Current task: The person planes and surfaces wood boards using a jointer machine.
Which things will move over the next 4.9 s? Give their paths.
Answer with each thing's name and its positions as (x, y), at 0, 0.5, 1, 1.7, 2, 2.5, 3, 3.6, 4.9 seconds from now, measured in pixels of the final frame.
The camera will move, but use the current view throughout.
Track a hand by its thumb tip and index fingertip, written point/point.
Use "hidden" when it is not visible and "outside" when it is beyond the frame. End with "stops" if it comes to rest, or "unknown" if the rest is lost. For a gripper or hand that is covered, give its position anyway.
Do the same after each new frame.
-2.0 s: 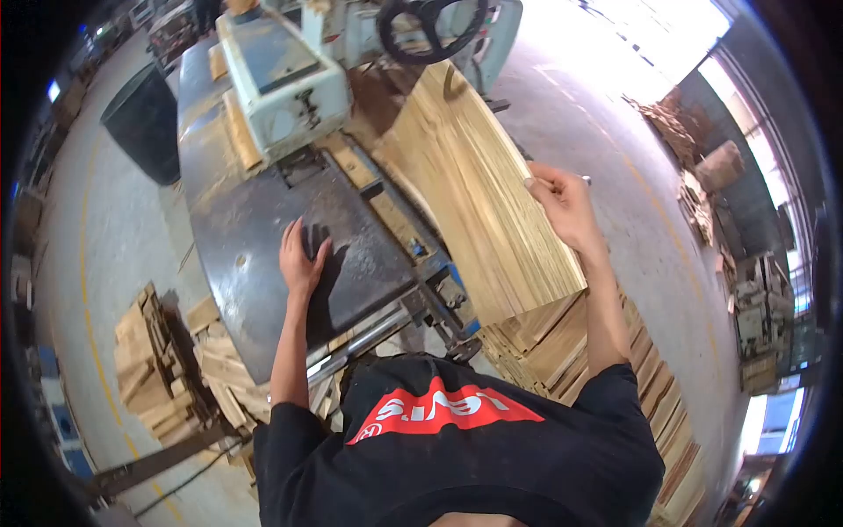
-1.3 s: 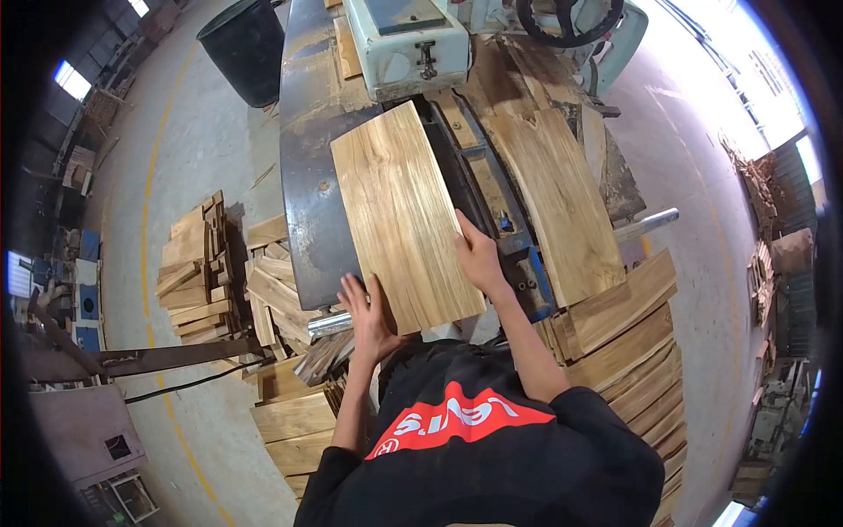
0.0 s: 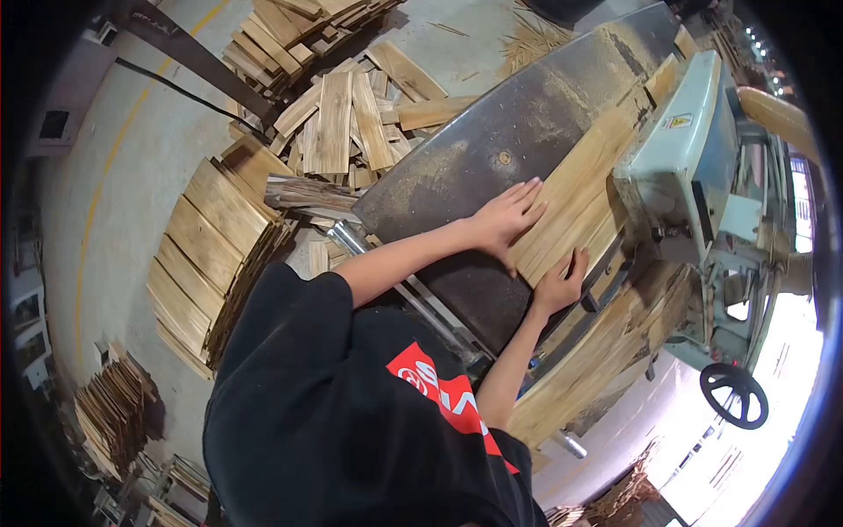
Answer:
wide pale wooden board: (584, 198) (605, 214) (616, 201) (616, 201) hidden hidden hidden hidden hidden
wooden board with a notched end: (599, 349) (599, 349) (577, 370) (591, 411) (555, 349) (454, 253) (484, 306) (499, 293) (583, 199)
left hand: (509, 275)/(547, 203) (534, 254)/(560, 199) (541, 232)/(554, 201) (531, 249)/(540, 224) (478, 335)/(494, 355) (378, 268)/(411, 277) (426, 381)/(460, 341) (404, 372)/(461, 317) (523, 274)/(558, 214)
right hand: (569, 256)/(578, 247) (585, 312)/(596, 308) (523, 386)/(559, 399) (606, 464)/(626, 455) (574, 437)/(595, 423) (489, 322)/(504, 303) (501, 376)/(503, 338) (515, 356)/(542, 351) (569, 250)/(583, 244)

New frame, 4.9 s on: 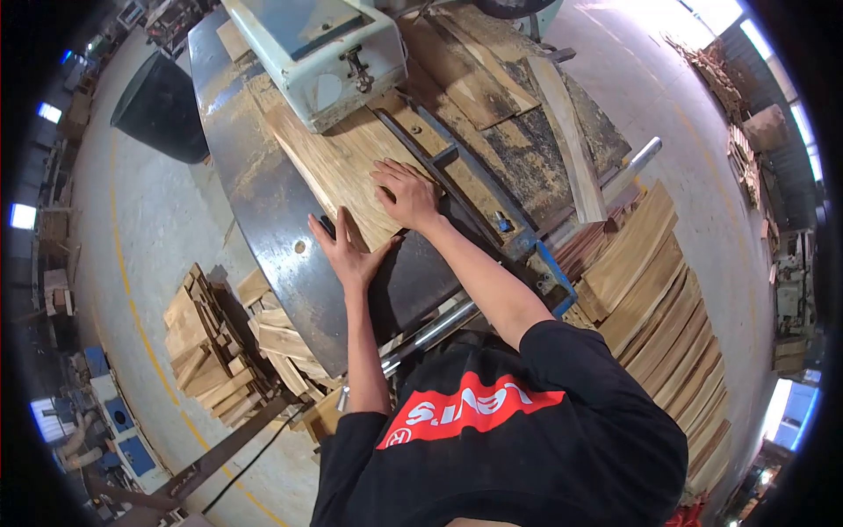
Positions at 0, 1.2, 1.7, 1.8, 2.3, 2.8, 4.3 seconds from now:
left hand: (398, 241)/(338, 208) (565, 398)/(592, 378) (538, 399)/(535, 386) (553, 396)/(547, 385) (544, 455)/(542, 448) (522, 507)/(527, 498) (503, 490)/(491, 478)
right hand: (378, 190)/(373, 173) (473, 429)/(463, 434) (486, 460)/(478, 452) (478, 463)/(471, 456) (443, 451)/(437, 441) (439, 502)/(436, 493) (408, 526)/(402, 524)

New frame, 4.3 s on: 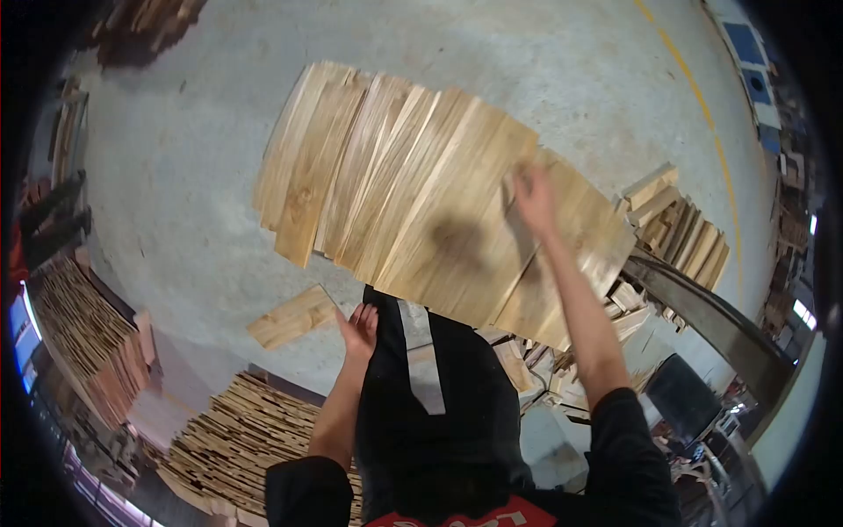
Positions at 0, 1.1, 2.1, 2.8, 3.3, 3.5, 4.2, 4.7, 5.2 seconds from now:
bundle of wooden boards: (421, 198) (416, 206) (385, 211) (397, 209) (376, 203) (369, 205) (371, 212) (353, 223) (366, 230)
left hand: (333, 308)/(363, 303) (354, 292)/(383, 282) (284, 280)/(302, 265) (312, 295)/(330, 283) (308, 293)/(330, 275) (300, 289)/(321, 273) (310, 285)/(324, 268) (282, 294)/(299, 276) unknown
right hand: (513, 175)/(521, 165) (447, 93)/(457, 99) (447, 117)/(463, 103) (546, 152)/(559, 144) (430, 119)/(463, 142) (423, 110)/(459, 133) (446, 100)/(448, 106) (443, 120)/(442, 117) (408, 141)/(420, 143)

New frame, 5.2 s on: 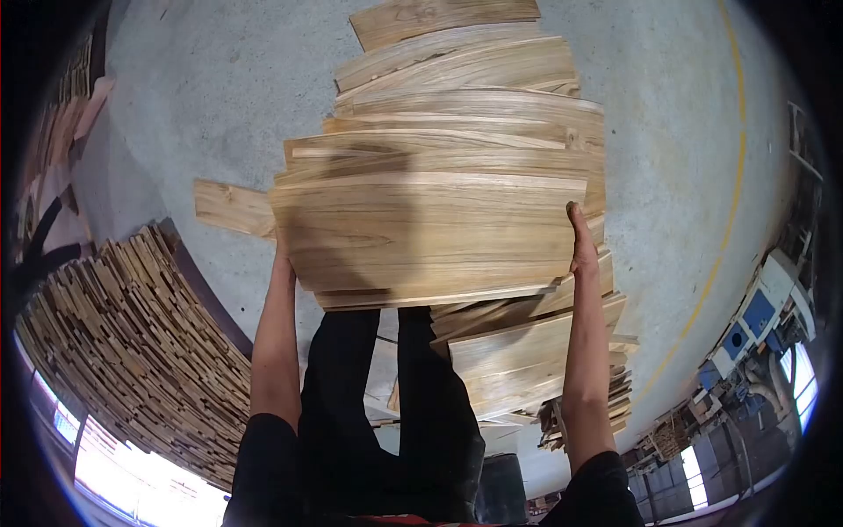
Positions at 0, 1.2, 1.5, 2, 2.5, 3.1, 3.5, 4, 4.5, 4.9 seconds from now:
bundle of wooden boards: (437, 217) (435, 470) outside outside outside outside outside outside outside outside
right hand: (572, 204)/(558, 200) outside/(617, 497) outside/(611, 526) outside/(532, 504) outside outside outside outside outside outside

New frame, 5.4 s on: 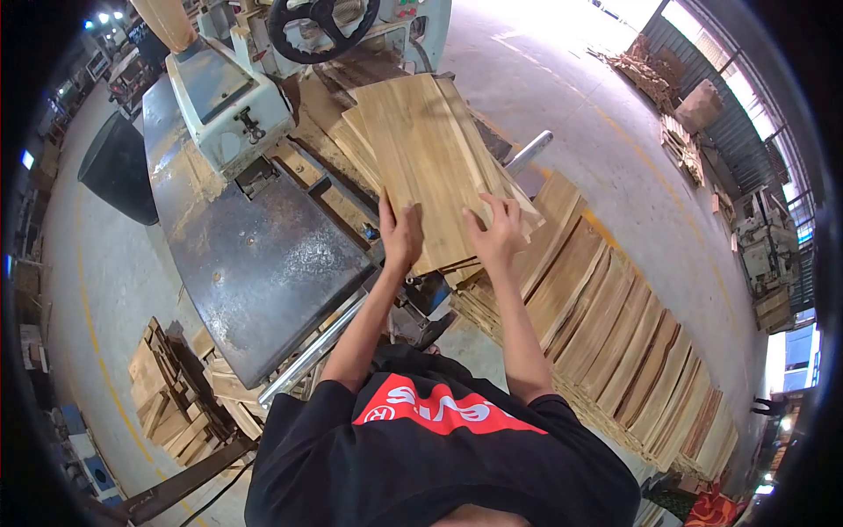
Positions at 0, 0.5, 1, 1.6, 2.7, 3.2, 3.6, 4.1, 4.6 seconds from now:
wooden board with dark grain lines: (419, 171) (295, 445) (262, 348) (245, 262) (197, 183) (215, 189) (197, 197) stops
light wooden board with a knot: hidden (449, 172) (449, 172) (449, 172) (449, 172) (443, 162) (431, 176) (313, 271) (299, 260)
left hand: (408, 202)/(388, 186) (297, 297)/(305, 290) (357, 378)/(304, 336) (355, 332)/(301, 292) (276, 241)/(239, 221) (271, 234)/(236, 224) (282, 256)/(258, 246) (378, 368)/(310, 319) (356, 346)/(302, 309)
right hand: (468, 212)/(483, 197) (374, 375)/(368, 299) (378, 335)/(373, 304) (364, 307)/(369, 327) (285, 220)/(285, 239) (416, 223)/(478, 171) (408, 233)/(458, 182) (327, 327)/(328, 265) (318, 323)/(316, 274)

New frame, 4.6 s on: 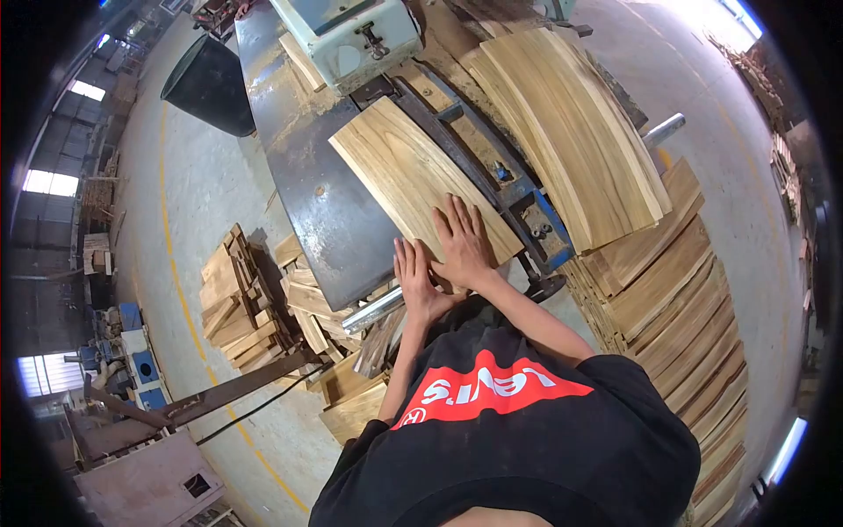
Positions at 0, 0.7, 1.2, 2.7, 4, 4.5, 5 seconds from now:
light wooden board with a knot: (419, 187) (387, 134) (367, 117) (355, 110) (297, 82) stops
golden wooden board: (577, 134) (577, 134) (577, 134) (577, 134) (413, 205) (405, 182) (396, 154)
left hand: (463, 289)/(415, 239) (431, 219)/(381, 172) (413, 192)/(364, 148) (393, 169)/(345, 150) (468, 321)/(397, 248) (451, 277)/(396, 229) (444, 237)/(383, 187)
right hand: (429, 257)/(437, 205) (418, 173)/(414, 161) (397, 145)/(392, 138) (395, 126)/(396, 111) (443, 165)/(407, 170) (439, 216)/(432, 200) (423, 182)/(416, 169)

